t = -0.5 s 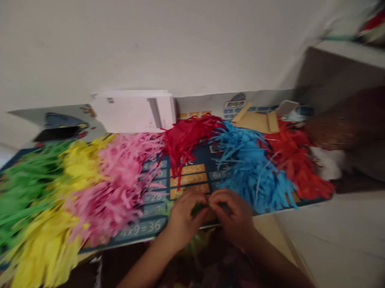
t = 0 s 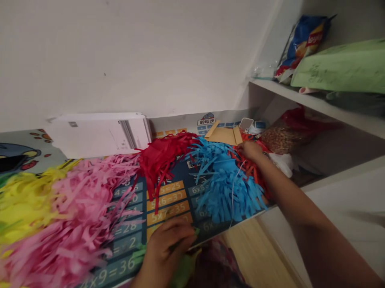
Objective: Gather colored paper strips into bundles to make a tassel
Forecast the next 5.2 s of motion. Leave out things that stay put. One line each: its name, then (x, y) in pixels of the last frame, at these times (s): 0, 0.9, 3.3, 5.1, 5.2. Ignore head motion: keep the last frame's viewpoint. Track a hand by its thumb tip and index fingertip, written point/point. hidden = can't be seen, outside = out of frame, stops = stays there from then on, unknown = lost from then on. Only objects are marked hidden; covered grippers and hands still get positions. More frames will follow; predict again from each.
green paper tassel: (185, 268) outside hidden hidden hidden
left hand: (193, 236)/(198, 238) (180, 230)/(177, 226) unknown
right hand: (239, 149)/(240, 149) (249, 151)/(248, 154) (242, 149)/(245, 149) (242, 157)/(246, 157) (242, 157)/(245, 157)

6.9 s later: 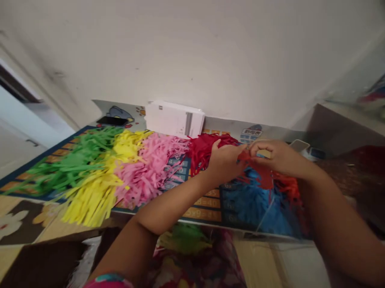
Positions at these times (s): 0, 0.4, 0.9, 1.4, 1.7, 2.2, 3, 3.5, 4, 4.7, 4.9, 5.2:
orange fringed tassel paper: (257, 168) (181, 167) (206, 185) (209, 194) (206, 198) (208, 196) (207, 196) (209, 194) (206, 190) stops
left hand: (245, 158)/(248, 148) (160, 161)/(168, 154) (183, 201)/(197, 193) (205, 208)/(210, 201) (195, 206)/(200, 206) (196, 191)/(192, 197) (196, 189)/(194, 186) (204, 204)/(202, 198) (195, 191)/(194, 193) (196, 186)/(192, 189) (197, 189)/(201, 189) (202, 193)/(201, 189)
right hand: (251, 157)/(254, 159) (175, 221)/(169, 197) unknown

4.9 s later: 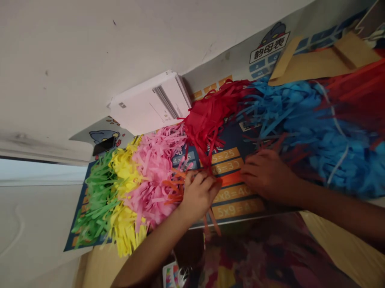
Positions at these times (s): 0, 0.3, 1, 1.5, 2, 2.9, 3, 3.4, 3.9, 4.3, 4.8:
orange fringed tassel paper: (230, 179) (229, 179) (228, 178) (227, 177) (226, 178) (228, 176) (227, 178) (228, 190) (250, 250) (241, 222) (221, 224)
left hand: (216, 185)/(222, 182) (225, 187)/(222, 182) (213, 181)/(211, 186) (213, 180)/(214, 180) (224, 181)/(222, 180) (217, 181)/(221, 178) (222, 183)/(225, 183) (223, 194)/(228, 189) (238, 229)/(246, 225) (227, 210)/(232, 211) (210, 192)/(213, 192)
right hand: (242, 177)/(242, 179) (239, 176)/(244, 178) (242, 170)/(247, 173) (242, 168)/(244, 170) (230, 174)/(234, 174) (241, 170)/(239, 172) unknown

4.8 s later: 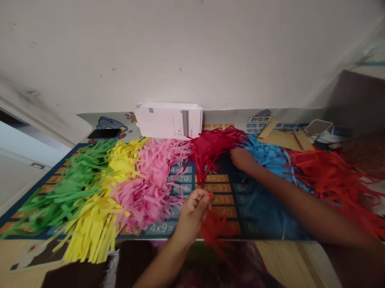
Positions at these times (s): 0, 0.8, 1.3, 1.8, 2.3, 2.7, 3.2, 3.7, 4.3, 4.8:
orange fringed tassel paper: (212, 224) (220, 232) (222, 233) (230, 229) (232, 230) (232, 228) (233, 230) (231, 230) (236, 227) (230, 226)
left hand: (211, 193)/(208, 199) (226, 207)/(222, 209) (228, 207)/(225, 211) (226, 208)/(231, 209) (227, 213)/(231, 212) (233, 217)/(235, 214) (233, 220)/(238, 217) (237, 222)/(234, 220) (236, 218)/(242, 218) (234, 213)/(235, 215)
right hand: (228, 157)/(231, 157) (232, 204)/(224, 203) (235, 208)/(226, 208) (236, 207)/(237, 203) (236, 211)/(233, 208) (239, 211)/(236, 208) (239, 218)/(236, 214) (242, 216)/(241, 220) (242, 214)/(240, 218) (254, 199)/(251, 199)

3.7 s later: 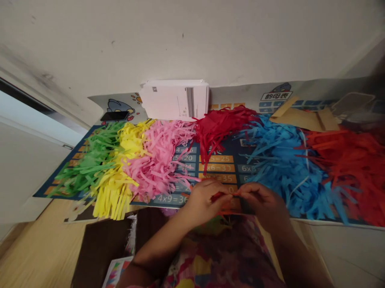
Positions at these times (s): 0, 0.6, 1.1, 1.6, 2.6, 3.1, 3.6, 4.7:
white threading needle with string: (307, 166) (307, 166) (307, 166) (307, 166) (315, 168) (316, 179) (316, 179) (311, 189)
brown paper envelope: (303, 118) (303, 118) (303, 118) (304, 106) (276, 111) stops
left hand: (234, 197)/(232, 195) (233, 193)/(240, 193) (233, 189)/(233, 191) (234, 185)/(234, 191) (229, 183)/(224, 179) (232, 184)/(225, 182) (230, 183)/(224, 180) (232, 188)/(226, 185)
right hand: (241, 192)/(240, 196) (241, 190)/(238, 193) (255, 177)/(252, 177) (295, 122)/(298, 123) (359, 121)/(356, 119) (334, 133)/(342, 135) unknown

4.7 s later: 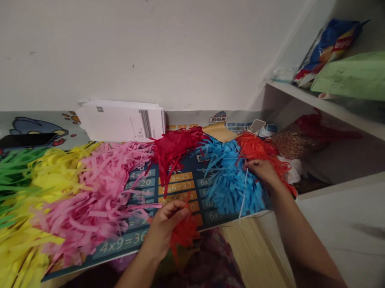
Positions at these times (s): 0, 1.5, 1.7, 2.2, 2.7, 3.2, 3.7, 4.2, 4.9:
orange fringed tassel paper: (184, 231) (179, 238) (179, 239) (189, 242) (149, 263) hidden hidden hidden (176, 256)
white threading needle with string: (244, 192) (184, 213) (184, 213) (184, 227) (274, 213) hidden hidden hidden hidden
blue fringed tassel paper: hidden hidden hidden hidden hidden hidden hidden (236, 164) (248, 158)
left hand: (189, 208)/(185, 207) (176, 209)/(173, 207) (179, 210)/(175, 209) (190, 227)/(188, 225) (193, 261)/(195, 264) (201, 275)/(211, 269) (200, 266)/(209, 259) (199, 259)/(207, 251) (238, 151)/(242, 144)
right hand: (245, 163)/(247, 167) (195, 213)/(193, 217) (193, 211)/(192, 216) (195, 217)/(193, 220) (259, 170)/(255, 168) (230, 162)/(230, 164) (234, 161)/(233, 164) (241, 159)/(242, 161) (259, 150)/(262, 152)

